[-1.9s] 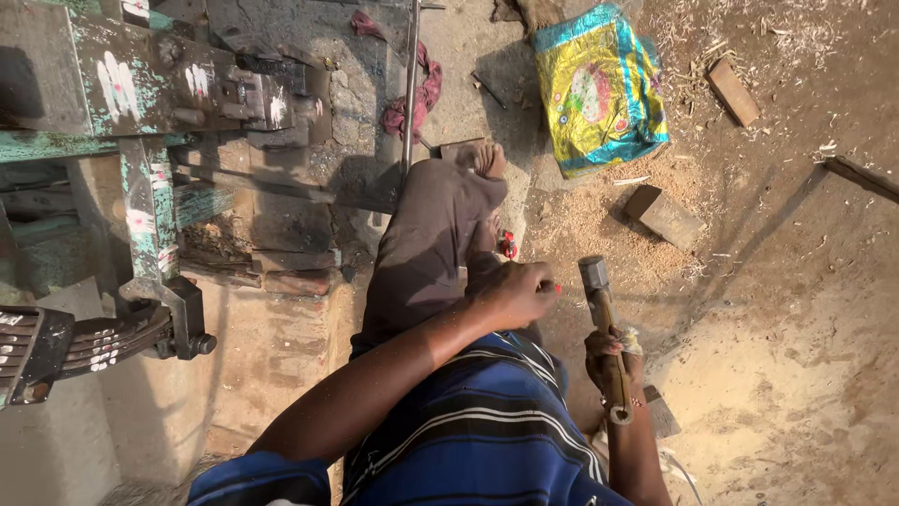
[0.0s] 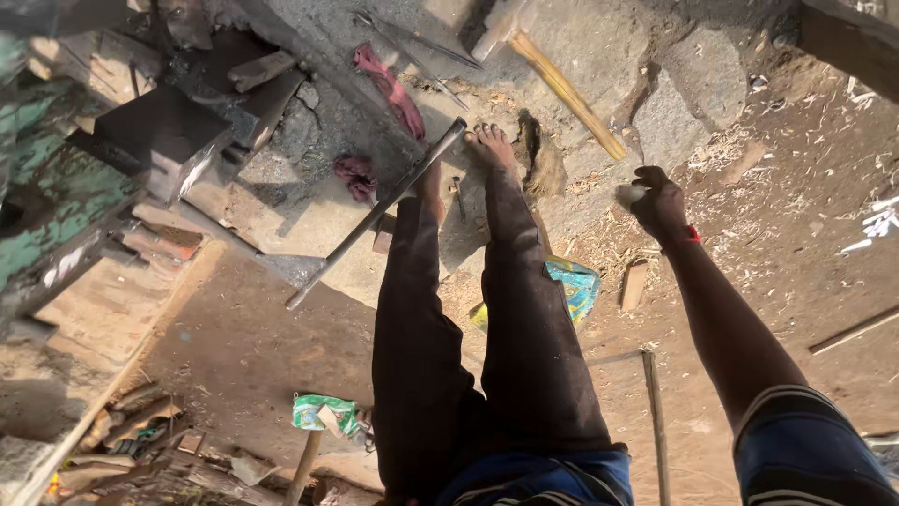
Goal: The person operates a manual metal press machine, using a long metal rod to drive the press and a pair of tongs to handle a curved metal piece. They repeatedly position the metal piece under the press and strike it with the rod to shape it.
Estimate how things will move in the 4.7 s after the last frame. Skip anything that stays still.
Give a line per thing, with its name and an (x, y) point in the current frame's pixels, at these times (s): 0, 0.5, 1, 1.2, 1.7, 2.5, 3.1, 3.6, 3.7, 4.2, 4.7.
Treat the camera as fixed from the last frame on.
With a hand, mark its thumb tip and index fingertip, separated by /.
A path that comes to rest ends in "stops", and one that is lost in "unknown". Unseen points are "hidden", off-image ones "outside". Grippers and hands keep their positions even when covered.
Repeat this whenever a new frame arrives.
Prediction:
long iron tongs: (417, 39) (417, 39) (417, 39) (417, 39) (417, 39) (417, 39) (417, 39) (417, 39) (417, 39) (414, 48) (480, 116)
right hand: (609, 187)/(631, 163) (573, 443)/(560, 404) (585, 361)/(593, 338) (601, 377)/(612, 357) (603, 351)/(605, 327) (494, 222)/(487, 211) (495, 206)/(495, 197) (503, 121)/(499, 99) (492, 109)/(476, 83) (425, 59)/(419, 45) (480, 125)/(484, 127)

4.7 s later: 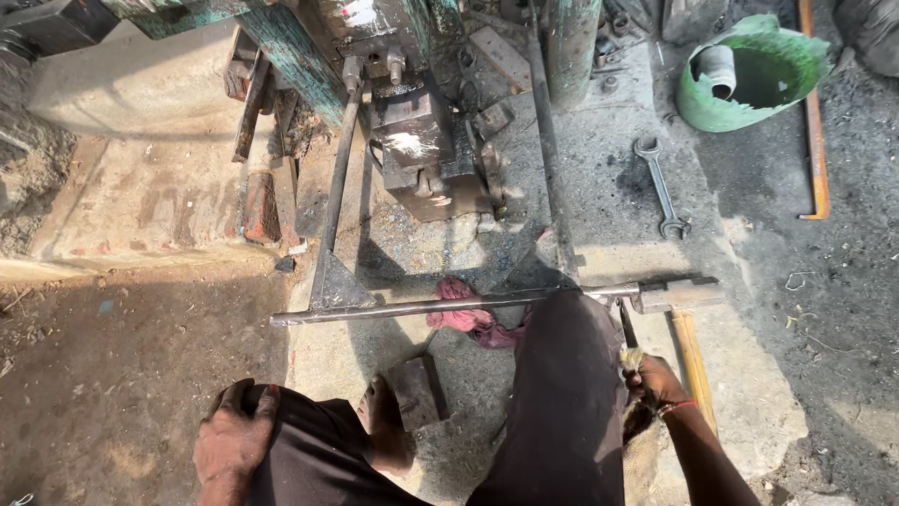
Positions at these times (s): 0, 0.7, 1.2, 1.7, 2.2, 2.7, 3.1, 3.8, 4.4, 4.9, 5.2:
long iron tongs: (628, 335) (774, 177) (669, 169) (648, 199) (634, 207) (625, 209) (631, 201) stops
left hand: (276, 388)/(248, 379) (425, 217)/(440, 183) (468, 0)/outside (456, 6)/(457, 2) (459, 2)/(458, 2) (460, 1)/(455, 10) (458, 1)/(459, 3) unknown
right hand: (615, 349)/(617, 355) (730, 190)/(709, 205) (636, 251)/(612, 238) (627, 274)/(603, 261) (613, 279)/(592, 269) (610, 276)/(590, 266) (613, 271)/(586, 260) (615, 272)/(587, 261) (613, 269)/(587, 258) (616, 274)/(601, 265) (619, 267)/(589, 263)

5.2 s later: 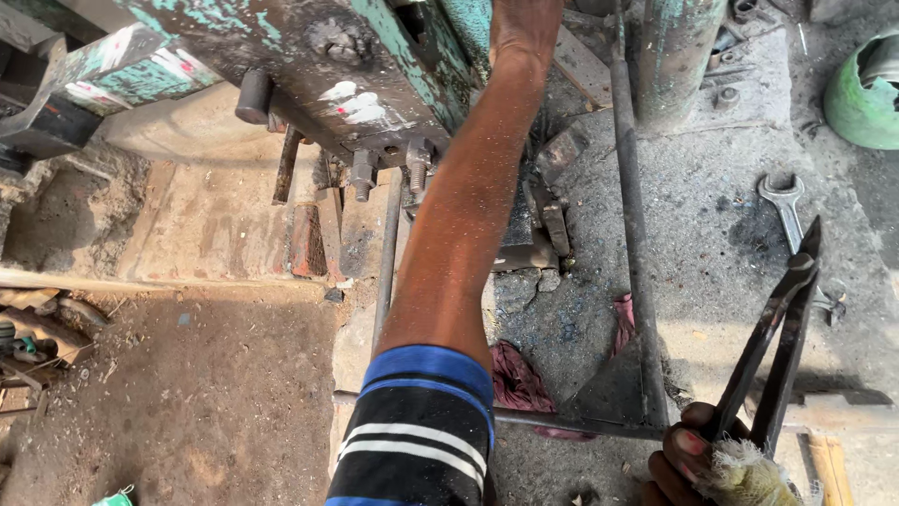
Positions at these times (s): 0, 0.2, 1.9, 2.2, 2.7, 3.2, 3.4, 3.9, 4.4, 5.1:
long iron tongs: (773, 344) (789, 344) (691, 215) (696, 196) (711, 191) (694, 214) (656, 263) (473, 215) (539, 229) (542, 222)
curved metal sickle blade: hidden hidden (739, 187) (739, 187) (736, 181) (721, 186) (609, 163) (407, 173) (466, 184) (469, 175)
right hand: (745, 423)/(697, 417) (746, 440)/(693, 417) (673, 226)/(656, 234) (686, 206)/(666, 214) (704, 196)/(680, 207) (681, 251)/(682, 259) (673, 312)/(678, 318) (522, 266)/(530, 268) (586, 301)/(584, 286) (612, 289)/(613, 246)

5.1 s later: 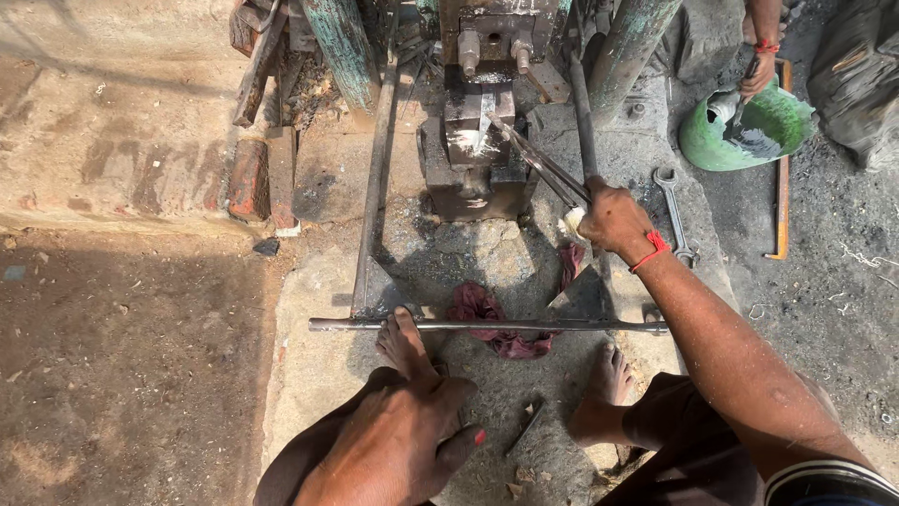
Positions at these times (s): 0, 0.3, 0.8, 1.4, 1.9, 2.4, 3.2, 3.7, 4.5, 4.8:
long iron tongs: (541, 162) (543, 165) (538, 196) (545, 198) (544, 193) (536, 179) (536, 184) (539, 185) (535, 167) (532, 164)
curved metal sickle blade: (486, 115) (487, 117) (483, 100) (482, 107) (476, 103) (491, 86) (496, 101) (502, 106) (501, 90) (505, 99)
left hand: (464, 442)/(451, 414) (489, 465)/(465, 429) (458, 382)/(445, 358) (443, 332)/(432, 306) (462, 370)/(455, 344) (426, 329)/(421, 302) (430, 351)/(423, 333) (450, 355)/(439, 322) (437, 328)/(422, 294) (442, 380)/(425, 339)
right hand: (591, 215)/(592, 185) (599, 224)/(596, 198) (534, 206)/(509, 216) (550, 237)/(536, 240) (547, 260)/(543, 256) (540, 237)/(532, 227) (545, 248)/(538, 234) (549, 250)/(549, 231) (542, 213)/(531, 210) (542, 215)/(530, 221)

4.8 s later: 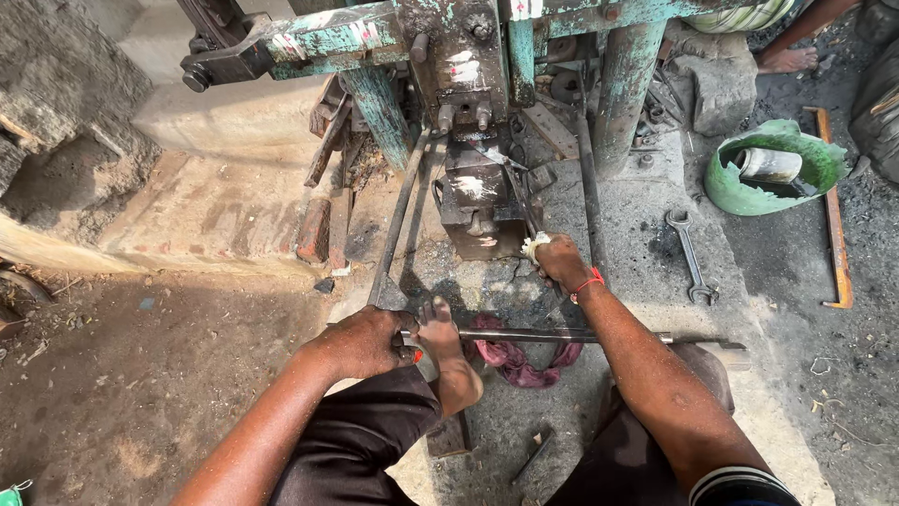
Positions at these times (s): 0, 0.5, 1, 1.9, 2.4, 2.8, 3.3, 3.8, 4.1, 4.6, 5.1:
long iron tongs: (521, 204) (532, 219) (519, 208) (518, 202) (517, 208) (517, 201) (531, 217) (549, 236) (560, 254) (549, 230) (538, 216)
curved metal sickle blade: (493, 153) (500, 161) (484, 143) (495, 156) (490, 152) (489, 147) (496, 161) (499, 179) (492, 188) (494, 173) (485, 160)
left hand: (417, 363)/(411, 334) (456, 371)/(465, 349) (450, 344)/(447, 334) (540, 235)/(536, 243) (538, 237)/(533, 243) (538, 238)/(531, 245) (559, 249)/(557, 256) (584, 271)/(580, 288) (604, 289)/(599, 303) (586, 262)/(582, 277) (574, 249)/(570, 263)
right hand: (532, 246)/(524, 252) (542, 275)/(540, 259) (531, 258)/(528, 255) (534, 269)/(532, 261) (525, 270)/(526, 248) (525, 266)/(530, 246) (549, 279)/(547, 266) (588, 310)/(579, 280) (616, 329)/(596, 298) (585, 294)/(574, 276) (566, 280)/(559, 270)

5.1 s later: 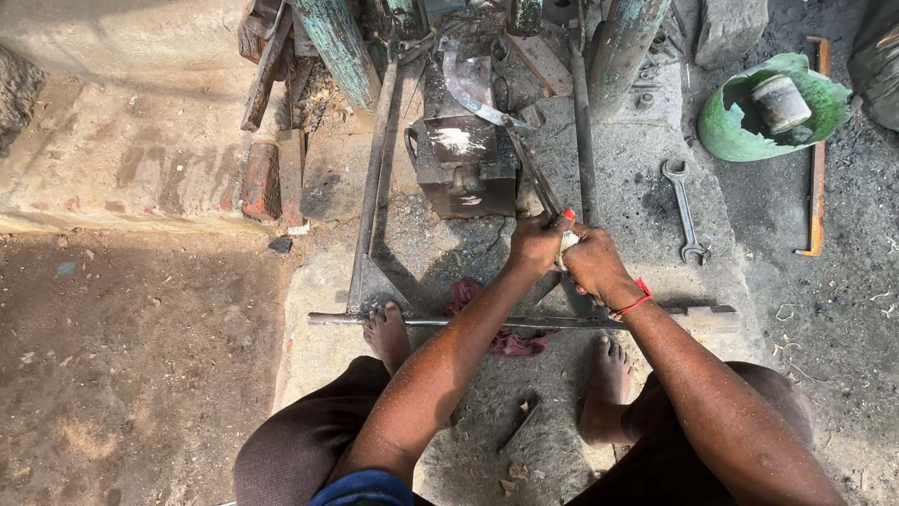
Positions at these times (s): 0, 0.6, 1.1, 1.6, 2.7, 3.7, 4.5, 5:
long iron tongs: (534, 174) (520, 160) (537, 170) (550, 176) (575, 200) (539, 175) (514, 161) (521, 153)
curved metal sickle blade: (472, 103) (477, 101) (468, 105) (480, 119) (494, 129) (489, 113) (475, 100) (481, 86)
left hand: (574, 214)/(567, 227) (556, 199)/(554, 210) (577, 206)/(578, 219) (597, 209)/(597, 218) (618, 242)/(616, 257) (574, 213)/(572, 225) (551, 195)/(548, 206) (547, 192)/(543, 199)
right hand: (566, 252)/(556, 238) (551, 241)/(548, 209) (576, 247)/(568, 231) (599, 249)/(584, 234) (616, 282)/(604, 267) (570, 254)/(563, 238) (540, 230)/(538, 216) (533, 225)/(534, 213)

